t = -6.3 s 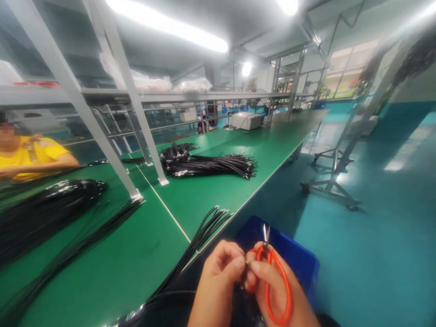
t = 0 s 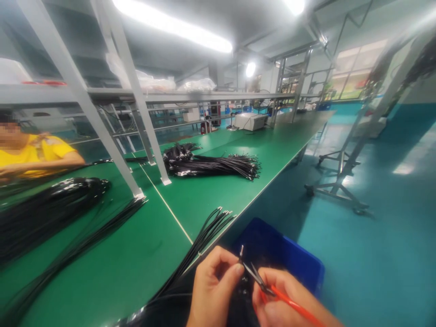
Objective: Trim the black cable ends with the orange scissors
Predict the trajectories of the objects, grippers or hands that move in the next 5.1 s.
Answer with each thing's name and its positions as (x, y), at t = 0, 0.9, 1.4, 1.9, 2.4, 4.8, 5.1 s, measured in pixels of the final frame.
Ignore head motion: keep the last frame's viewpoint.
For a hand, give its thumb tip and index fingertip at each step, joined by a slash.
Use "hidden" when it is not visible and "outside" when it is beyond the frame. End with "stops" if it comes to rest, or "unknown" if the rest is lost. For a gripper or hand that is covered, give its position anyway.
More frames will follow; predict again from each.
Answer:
orange scissors: (278, 294) (276, 298) (268, 287) (280, 296) (281, 279) hidden (300, 279)
black cable: (240, 260) (244, 265) (255, 278) (246, 264) (260, 279) (248, 264) hidden
left hand: (269, 265)/(269, 272) (268, 270)/(269, 279) (278, 271)/(284, 287) (269, 266)/(273, 278) (278, 272)/(286, 287) (269, 266)/(272, 278) (278, 281)/(280, 281)
right hand: (291, 310)/(283, 299) (288, 325)/(290, 299) (290, 268)/(292, 259) (301, 315)/(293, 302) (287, 254)/(297, 250) unknown

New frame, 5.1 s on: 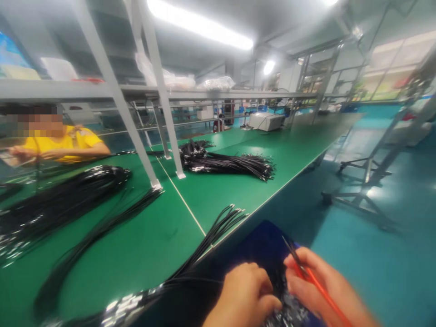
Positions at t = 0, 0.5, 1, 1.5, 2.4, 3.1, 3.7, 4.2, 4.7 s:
orange scissors: (312, 279) (304, 274) (295, 268) (298, 272) (289, 275) (289, 272) (295, 273) (286, 269) (279, 280)
black cable: hidden (200, 226) (261, 243) (264, 257) (258, 263) (256, 261) (264, 269) (252, 256) (252, 256)
left hand: (286, 279)/(289, 279) (224, 235)/(224, 243) (286, 250)/(292, 257) (292, 268)/(290, 281) (290, 254)/(286, 263) (282, 255)/(278, 259) (285, 272)/(290, 269) (285, 266)/(277, 273) (283, 266)/(276, 274)
right hand: (308, 273)/(316, 268) (303, 261)/(309, 257) (302, 255)/(309, 250) (305, 254)/(316, 249) (296, 257)/(297, 252) (296, 255)/(291, 254) (295, 269)/(299, 259) (291, 249)/(299, 246) (291, 259)/(294, 252)

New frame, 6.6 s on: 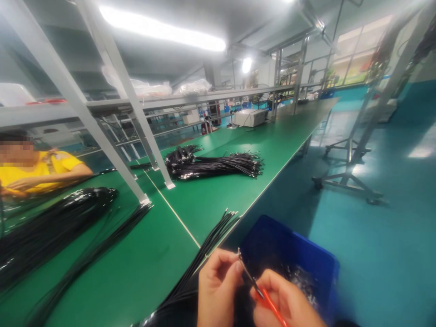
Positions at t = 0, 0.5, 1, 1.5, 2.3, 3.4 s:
orange scissors: hidden (265, 290) (264, 279) (262, 270) (282, 274) (290, 278)
black cable: (240, 259) (245, 259) (247, 257) (245, 261) (237, 259) (255, 267)
left hand: (273, 261)/(270, 265) (275, 263)/(274, 269) (277, 260)/(276, 266) (279, 263)/(278, 274) (269, 260)/(266, 266) (277, 268)/(284, 278)

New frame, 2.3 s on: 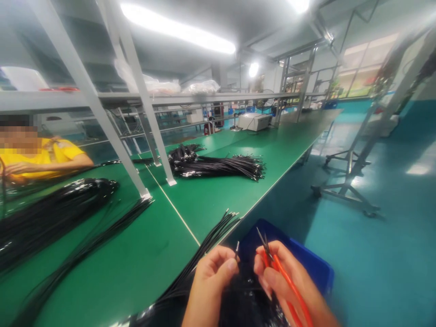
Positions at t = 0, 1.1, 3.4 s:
orange scissors: (281, 274) (289, 279) (282, 300)
black cable: (236, 257) (254, 266) (250, 264)
left hand: (269, 260)/(265, 266) (276, 269)/(282, 279) (274, 269)/(276, 277)
right hand: (283, 261)/(288, 253) (287, 256)/(299, 248) (305, 321)/(291, 308)

